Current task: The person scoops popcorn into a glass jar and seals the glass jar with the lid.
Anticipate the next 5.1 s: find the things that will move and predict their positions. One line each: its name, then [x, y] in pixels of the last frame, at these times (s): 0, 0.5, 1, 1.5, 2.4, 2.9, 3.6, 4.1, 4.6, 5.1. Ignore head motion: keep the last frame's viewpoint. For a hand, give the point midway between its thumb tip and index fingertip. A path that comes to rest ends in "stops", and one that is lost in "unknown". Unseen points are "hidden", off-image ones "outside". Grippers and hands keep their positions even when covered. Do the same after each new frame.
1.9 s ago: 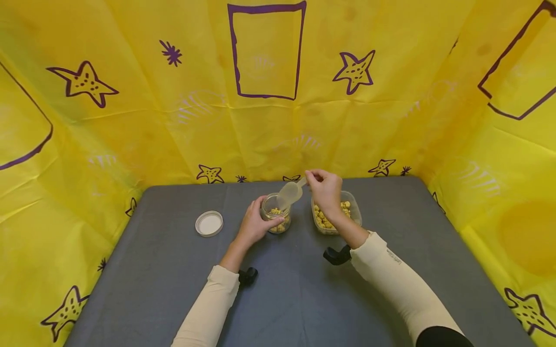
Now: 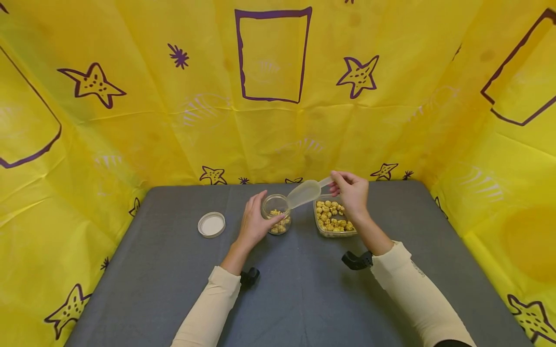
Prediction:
translucent plastic scoop: [308, 191] [318, 189] [330, 191] [339, 196] [352, 202] [357, 206] [362, 207] [359, 209] [354, 214] [349, 218]
left hand: [272, 204] [277, 200] [288, 200] [301, 206] [318, 220] stops
right hand: [329, 172] [340, 172] [354, 174] [363, 178] [375, 185] [378, 190] [375, 189] [370, 190] [369, 198] [366, 210]

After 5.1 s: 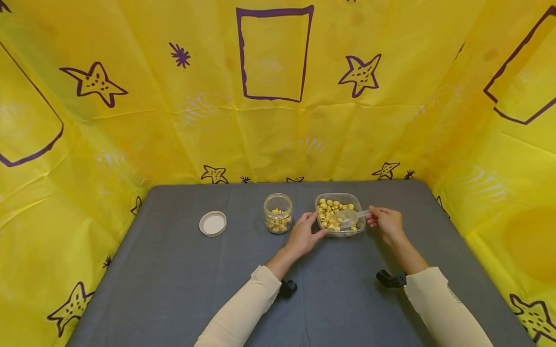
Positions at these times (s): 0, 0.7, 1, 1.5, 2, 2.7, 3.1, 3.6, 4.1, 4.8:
translucent plastic scoop: [350, 217] [350, 215] [348, 216] [352, 213] [356, 209] [357, 208] [358, 206] [357, 204] [356, 202] [351, 196]
right hand: [367, 209] [367, 207] [364, 209] [373, 206] [378, 201] [380, 199] [380, 197] [379, 195] [378, 191] [374, 187]

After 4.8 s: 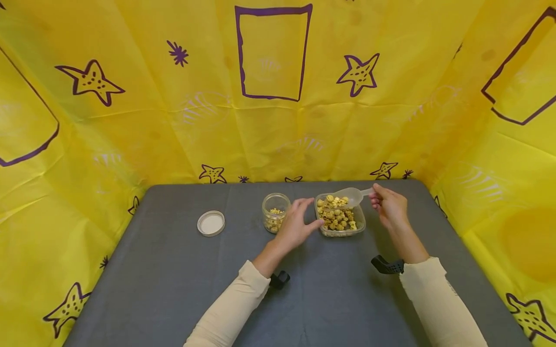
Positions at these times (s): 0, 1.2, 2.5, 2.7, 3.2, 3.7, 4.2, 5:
translucent plastic scoop: [349, 197] [333, 190] [308, 192] [307, 192] [305, 193] [302, 191] [292, 193] [285, 196]
left hand: [317, 210] [300, 199] [273, 203] [271, 205] stops
right hand: [372, 187] [357, 179] [331, 181] [329, 181] [327, 181] [322, 176] [304, 173] [291, 179]

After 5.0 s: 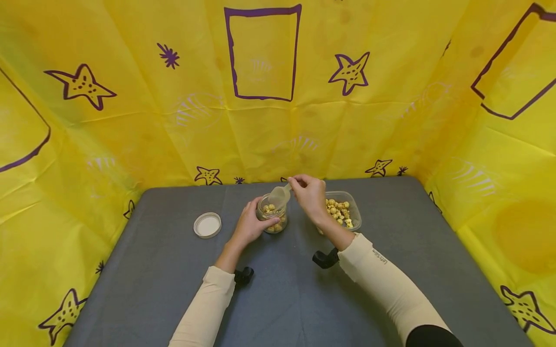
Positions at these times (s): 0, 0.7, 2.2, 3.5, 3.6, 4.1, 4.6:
translucent plastic scoop: [280, 196] [280, 199] [292, 192] [306, 186] [308, 186] [312, 186] [322, 187]
left hand: [267, 209] [267, 209] [265, 206] [274, 198] [276, 198] [282, 200] [289, 202]
right hand: [286, 179] [292, 183] [312, 176] [331, 173] [332, 172] [338, 172] [348, 173]

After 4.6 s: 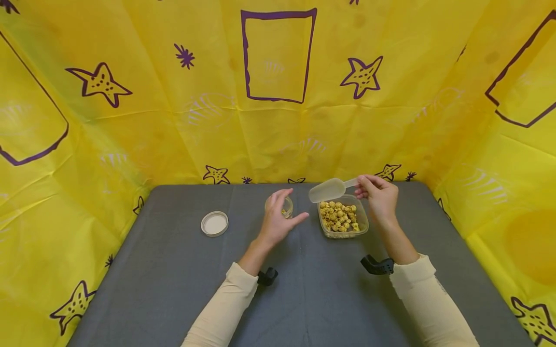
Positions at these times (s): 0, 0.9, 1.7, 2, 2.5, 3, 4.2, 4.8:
translucent plastic scoop: [331, 189] [344, 193] [353, 197] [357, 199] [363, 203] [363, 208] [347, 211] [349, 217]
left hand: [298, 203] [311, 208] [318, 214] [320, 216] [322, 220] stops
right hand: [358, 176] [372, 179] [379, 185] [381, 187] [384, 191] [381, 195] [363, 202] [364, 209]

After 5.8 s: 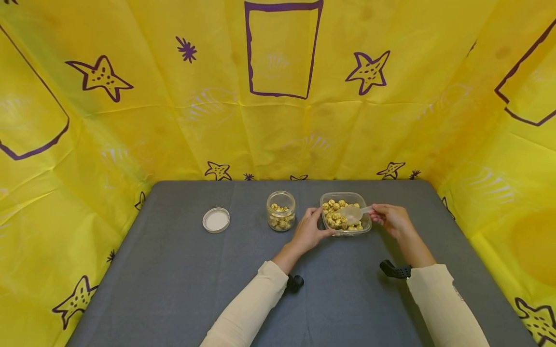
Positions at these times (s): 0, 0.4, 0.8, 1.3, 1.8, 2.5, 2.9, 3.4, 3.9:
translucent plastic scoop: [353, 213] [358, 209] [359, 207] [361, 205] [362, 203] [362, 200] [362, 198] [357, 197] [352, 194]
left hand: [328, 219] [327, 218] [327, 219] [327, 219] [326, 218] [322, 215] [320, 212] [320, 209] [317, 203]
right hand: [371, 207] [379, 204] [382, 202] [385, 200] [386, 198] [386, 194] [385, 192] [382, 189] [376, 187]

